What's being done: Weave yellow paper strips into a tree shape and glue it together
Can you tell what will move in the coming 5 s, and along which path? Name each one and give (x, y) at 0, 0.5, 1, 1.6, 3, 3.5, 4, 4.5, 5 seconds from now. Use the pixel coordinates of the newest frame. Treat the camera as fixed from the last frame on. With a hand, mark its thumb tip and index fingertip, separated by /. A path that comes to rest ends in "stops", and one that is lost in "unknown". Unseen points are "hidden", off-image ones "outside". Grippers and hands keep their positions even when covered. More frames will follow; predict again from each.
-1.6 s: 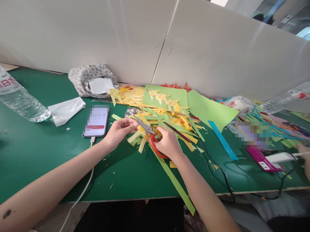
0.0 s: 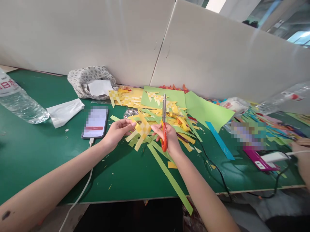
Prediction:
red-handled scissors: (164, 124) (163, 124) (159, 127) (171, 124) (150, 129) (155, 128) (151, 129) stops
woven yellow paper piece: (143, 129) (144, 134) (144, 144) (144, 131) (137, 130) (134, 128) (130, 128) (136, 128) (133, 127)
left hand: (136, 123)/(134, 126) (135, 121)/(137, 121) (140, 139)/(145, 132) (139, 130)/(136, 125) (135, 124)/(131, 118) (134, 122)/(130, 122) (133, 123)/(129, 120) (133, 124)/(133, 121) (136, 126)/(133, 125)
right hand: (152, 128)/(158, 129) (150, 132)/(157, 130) (148, 138)/(154, 135) (160, 124)/(161, 128) (146, 134)/(154, 131) (151, 132)/(157, 131) stops

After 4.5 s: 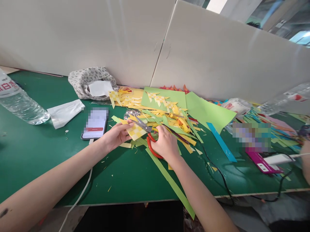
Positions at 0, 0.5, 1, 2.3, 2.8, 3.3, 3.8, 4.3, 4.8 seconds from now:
woven yellow paper piece: (136, 130) (133, 128) (125, 124) (130, 124) (127, 125) (132, 130) (134, 130) (135, 132) (136, 133)
right hand: (150, 136)/(155, 133) (151, 135)/(156, 133) (150, 136)/(155, 132) (146, 138)/(155, 135) (142, 139)/(151, 136) (143, 137)/(153, 135) (144, 136)/(154, 134) stops

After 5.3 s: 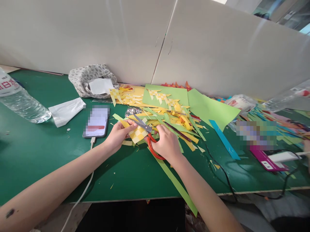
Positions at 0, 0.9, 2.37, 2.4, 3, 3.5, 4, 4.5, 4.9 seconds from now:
red-handled scissors: (149, 131) (150, 131) (162, 126) (160, 126) (149, 131) (150, 131) (166, 123) stops
left hand: (138, 124)/(134, 126) (139, 124)/(137, 126) (135, 120)/(133, 122) (135, 120)/(134, 122) (140, 123)/(137, 126) (139, 123)/(139, 125) (137, 120)/(135, 123) (134, 119)/(132, 122) (148, 143)/(153, 142)
right hand: (148, 136)/(156, 135) (148, 136)/(157, 137) (153, 129)/(162, 128) (151, 131)/(160, 129) (145, 136)/(154, 133) (145, 135)/(156, 138) (157, 125)/(162, 127) (154, 127)/(160, 127) (153, 128)/(160, 129)

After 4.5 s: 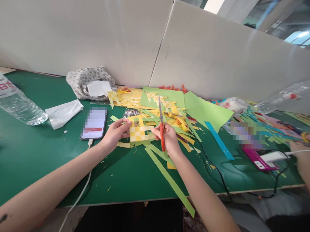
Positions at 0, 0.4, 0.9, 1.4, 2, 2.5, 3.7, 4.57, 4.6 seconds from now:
red-handled scissors: (162, 124) (163, 124) (166, 123) (152, 129) (146, 132) stops
woven yellow paper piece: (138, 131) (140, 132) (140, 137) (137, 129) (137, 132) (138, 133) (132, 132) (131, 135) (131, 135)
left hand: (132, 121)/(130, 123) (145, 144)/(150, 143) (135, 124)/(136, 122) (133, 121)/(132, 124) (136, 123)/(136, 126) (136, 123)/(136, 125) (134, 122)/(132, 124) (137, 124)/(134, 127) (136, 124)/(134, 127)
right hand: (152, 129)/(157, 129) (150, 130)/(157, 131) (151, 132)/(157, 130) (145, 134)/(154, 133) (140, 138)/(149, 136) (141, 137)/(153, 140) (142, 135)/(151, 134) (140, 137)/(151, 140) (140, 137)/(151, 140)

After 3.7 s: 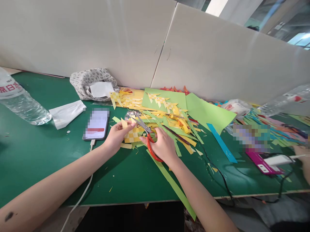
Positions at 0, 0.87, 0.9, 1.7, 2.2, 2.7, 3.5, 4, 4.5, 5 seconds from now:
red-handled scissors: (148, 132) (147, 133) (147, 133) (158, 129) (161, 127) (147, 134) stops
right hand: (144, 137)/(153, 136) (142, 138)/(152, 141) (141, 138)/(153, 141) (151, 131)/(156, 135) (151, 130)/(157, 136) (142, 138)/(152, 138) (141, 139)/(151, 138) (140, 140)/(150, 139) stops

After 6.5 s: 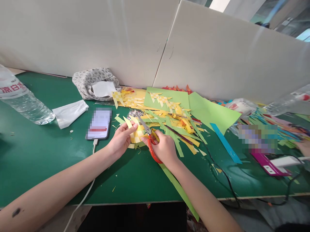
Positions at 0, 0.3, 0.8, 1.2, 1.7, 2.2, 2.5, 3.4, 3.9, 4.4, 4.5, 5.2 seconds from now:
red-handled scissors: (149, 133) (165, 126) (171, 126) (165, 128) (169, 126) (159, 127) (157, 129) (150, 133) (150, 134) (150, 134) (151, 134) (153, 131)
woven yellow paper piece: (137, 132) (136, 131) (146, 139) (141, 144) (137, 134) (140, 134) (140, 132) (141, 135) (141, 135) (141, 136) (142, 136) (142, 133)
left hand: (138, 124)/(137, 124) (137, 124)/(135, 123) (142, 151)/(153, 148) (136, 129)/(141, 125) (140, 124)/(135, 125) (137, 122)/(135, 124) (136, 122)/(134, 122) (140, 125)/(138, 126) stops
right hand: (143, 138)/(156, 142) (156, 127)/(157, 138) (153, 134)/(162, 131) (150, 140)/(158, 136) (158, 127)/(163, 128) (153, 131)/(161, 134) (151, 133)/(160, 134) (144, 139)/(154, 135) (145, 140)/(156, 140) (145, 140)/(157, 142) (145, 139)/(157, 142) (148, 137)/(158, 134)

